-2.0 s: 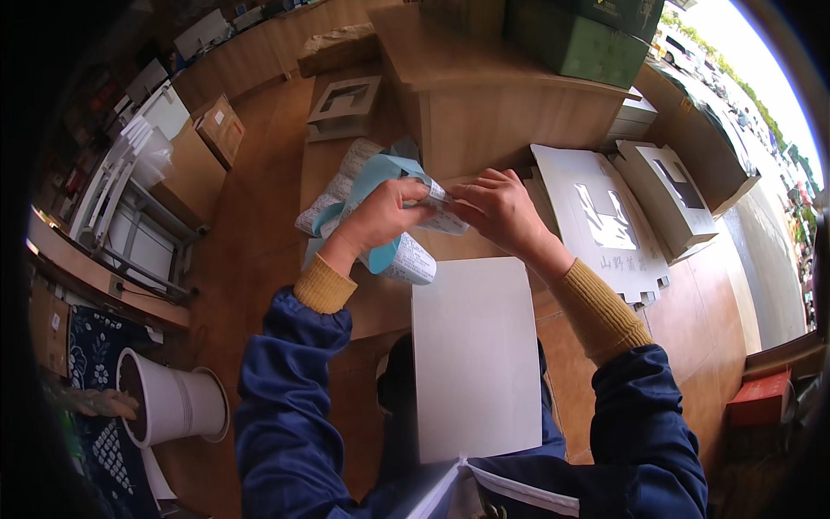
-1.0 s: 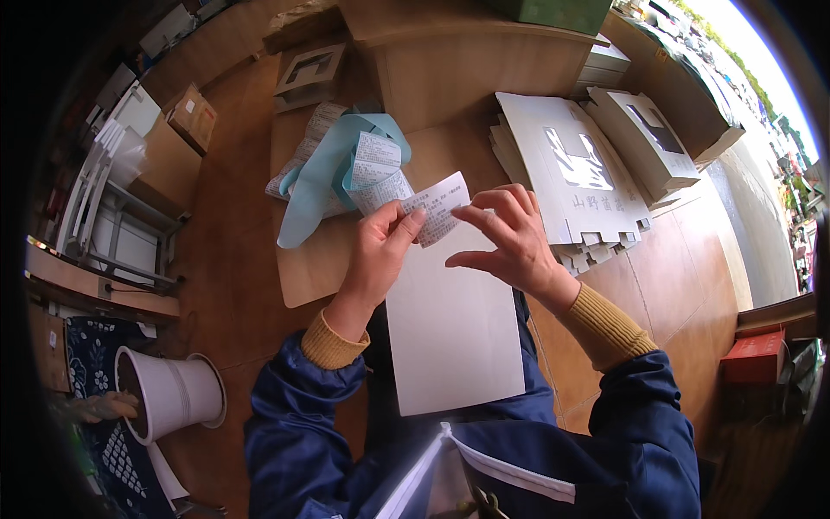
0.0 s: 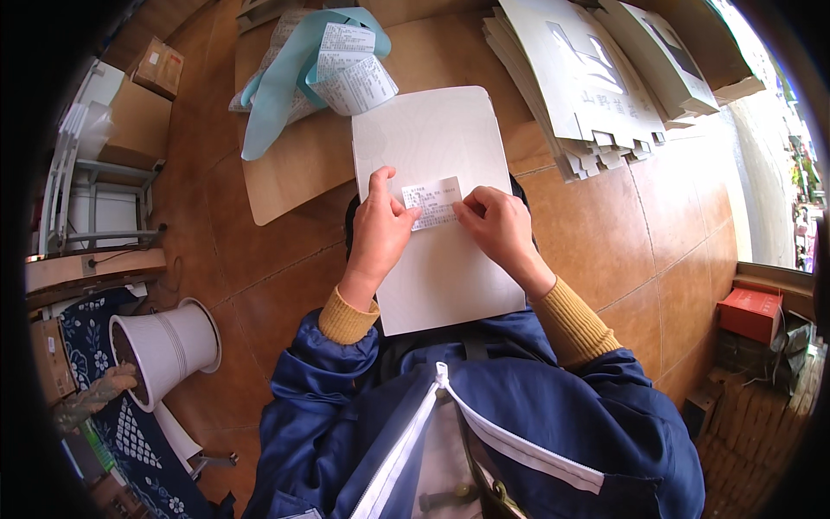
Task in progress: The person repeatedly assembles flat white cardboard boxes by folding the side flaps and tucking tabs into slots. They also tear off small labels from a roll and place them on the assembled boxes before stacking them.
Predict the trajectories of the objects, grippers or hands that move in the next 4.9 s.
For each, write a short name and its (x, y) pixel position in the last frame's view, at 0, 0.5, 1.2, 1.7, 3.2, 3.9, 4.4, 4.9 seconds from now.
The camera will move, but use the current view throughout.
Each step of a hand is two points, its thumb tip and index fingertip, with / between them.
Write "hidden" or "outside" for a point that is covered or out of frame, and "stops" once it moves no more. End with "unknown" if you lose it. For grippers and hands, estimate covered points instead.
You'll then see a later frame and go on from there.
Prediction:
white cardboard window box: (436, 214) (436, 214) (436, 214) (434, 212) (550, 55) (673, 45) (680, 41) (680, 41)
label roll with blue backing strip: (322, 71) (322, 71) (322, 71) (322, 71) (322, 71) (322, 71) (328, 75) (317, 34)
left hand: (416, 210)/(393, 174) (416, 209)/(391, 172) (419, 208)/(395, 170) (396, 208)/(338, 185) (554, 58)/(572, 55) (334, 151)/(335, 145) (267, 114)/(249, 111) outside
right hand: (459, 206)/(472, 214) (457, 203)/(470, 210) (459, 206)/(470, 213) (474, 202)/(492, 202) (604, 216)/(571, 195) (719, 102)/(730, 110) (435, 43)/(432, 38) outside

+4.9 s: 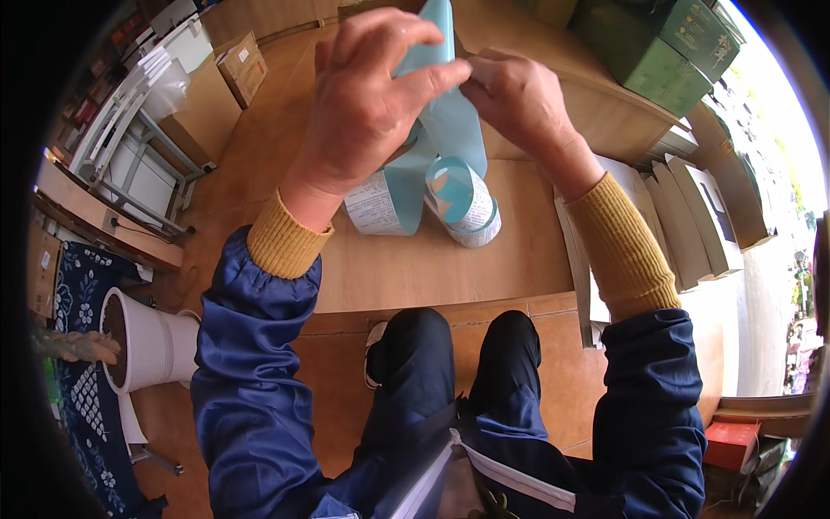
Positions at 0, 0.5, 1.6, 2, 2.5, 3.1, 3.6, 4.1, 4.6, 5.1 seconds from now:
label roll with blue backing strip: (434, 162) (525, 196) (473, 193) (399, 198) (410, 191) (395, 190) stops
white cardboard window box: (625, 182) (625, 182) (625, 182) (625, 182) (629, 241) (635, 268) (751, 393) (559, 449) (546, 459) (586, 471)
left hand: (421, 82)/(444, 64) (495, 190)/(459, 144) (451, 252)/(454, 234) (413, 233)/(419, 231) (391, 172)/(373, 167) (550, 265)/(552, 265) (457, 271)/(453, 164) (452, 347)/(464, 319) (448, 404)/(463, 339) (407, 244)/(394, 196)

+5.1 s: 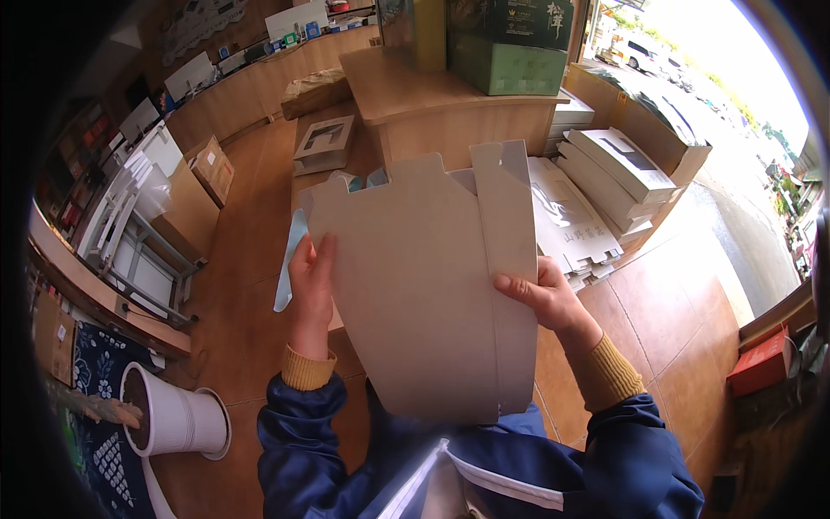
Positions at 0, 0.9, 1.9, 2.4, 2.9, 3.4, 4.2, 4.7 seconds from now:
white cardboard window box: (425, 285) (418, 292) (438, 291) (440, 306) (430, 293) (398, 265) (433, 307) (436, 324)
left hand: (333, 234)/(328, 217) (351, 286)/(358, 262) (396, 338)/(381, 286) (381, 315)/(359, 266) (349, 276)/(333, 243) (341, 289)/(352, 269) (375, 339)/(365, 304) (354, 278)/(368, 255)
right hand: (502, 278)/(488, 272) (499, 213)/(503, 203) (535, 209)/(523, 189) (521, 297)/(523, 206) (479, 310)/(489, 261) (469, 327)/(470, 284) (503, 271)/(504, 231) (527, 255)/(516, 236)

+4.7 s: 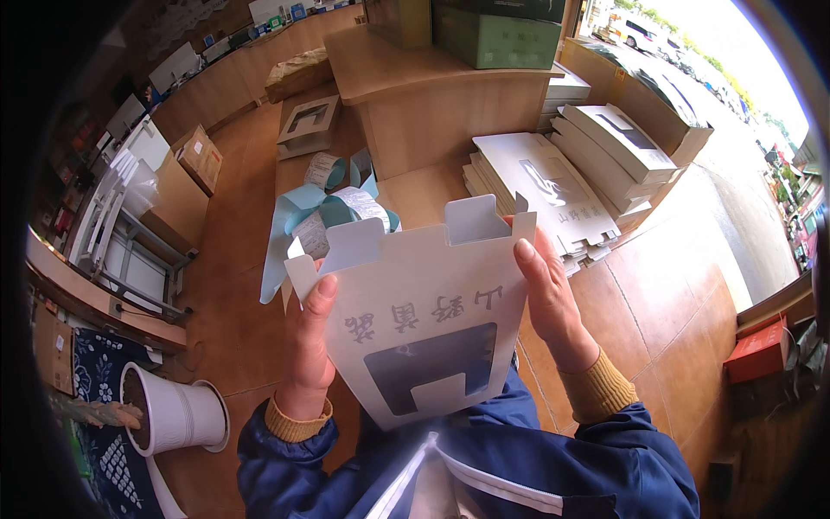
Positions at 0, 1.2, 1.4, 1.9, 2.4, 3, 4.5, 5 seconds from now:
white cardboard window box: (418, 318) (425, 332) (430, 337) (417, 344) (418, 339) (421, 346) (430, 279) (457, 323)
left hand: (324, 276)/(342, 247) (321, 270)/(351, 254) (336, 287)/(353, 261) (322, 288)/(347, 276) (352, 307)/(371, 277) (367, 317)/(377, 294) (394, 313)/(381, 282) (383, 312)/(374, 301)
right hand: (515, 245)/(503, 222) (514, 248)/(492, 227) (506, 267)/(484, 236) (495, 275)/(473, 276) (479, 295)/(460, 270) (483, 314)/(462, 286) (478, 392)/(464, 377) (502, 329)/(508, 312)

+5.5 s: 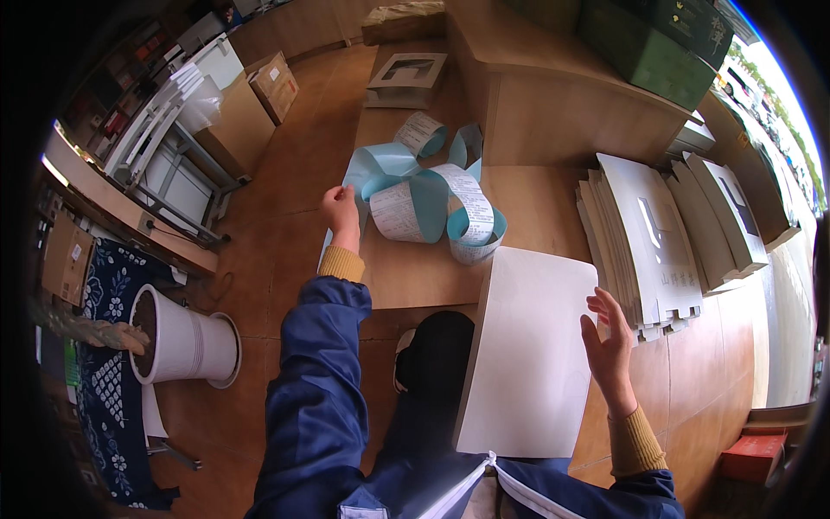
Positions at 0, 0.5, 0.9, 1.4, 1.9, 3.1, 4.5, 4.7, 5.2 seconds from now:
label roll with blue backing strip: (418, 197) (430, 193) (420, 146) (449, 161) (429, 192) (439, 204) stops
small printed white label: hidden hidden hidden (481, 136) (474, 185) (558, 316) (537, 344) stops
left hand: (353, 181)/(346, 186) (381, 132)/(379, 136) (362, 38)/(389, 40) (462, 170)/(466, 162) (473, 206)/(481, 192) (544, 315)/(540, 317) (524, 343)/(520, 301) (524, 343)/(519, 301) (504, 339)/(482, 286)
right hand: (584, 322)/(597, 292) (560, 300)/(561, 281) (479, 165)/(500, 132) (493, 118)/(487, 124) (492, 196)/(490, 177) (588, 328)/(580, 321) (557, 350)/(558, 353) (556, 350)/(557, 354) (566, 352)/(578, 355)

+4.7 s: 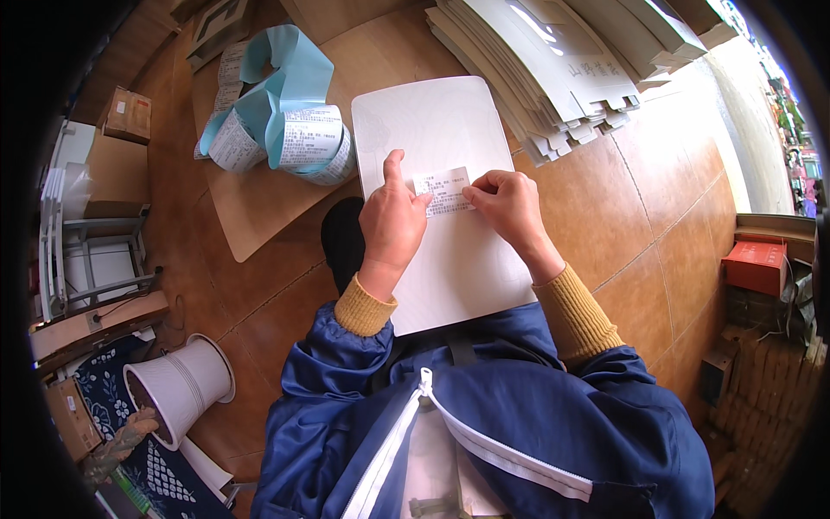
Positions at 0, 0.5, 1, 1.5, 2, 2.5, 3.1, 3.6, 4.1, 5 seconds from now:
white cardboard window box: (444, 210) (444, 210) (449, 199) (444, 86) hidden outside stops
small printed white label: (442, 192) (443, 196) (449, 192) (433, 116) hidden hidden hidden hidden hidden hidden
white cardboard window box: (551, 45) (551, 45) (551, 45) (551, 45) (551, 45) (551, 45) (551, 45) (539, 37) (573, 9) (450, 119)
left hand: (427, 198)/(398, 155) (404, 203)/(346, 161) (386, 199)/(374, 188) (332, 141)/(337, 111) (431, 99)/(420, 89) (323, 194)/(313, 182) (264, 174)/(253, 166) (457, 172)/(449, 152) (363, 166)/(358, 142) (316, 119)/(328, 106)
right hand: (469, 189)/(475, 194) (484, 187)/(501, 187) (495, 141)/(474, 130) (578, 230)/(576, 171) (725, 80)/(751, 69) (677, 37)/(676, 15) (386, 146)/(386, 143) (522, 98)/(548, 71) (687, 89)/(685, 72) (615, 116)/(590, 96)

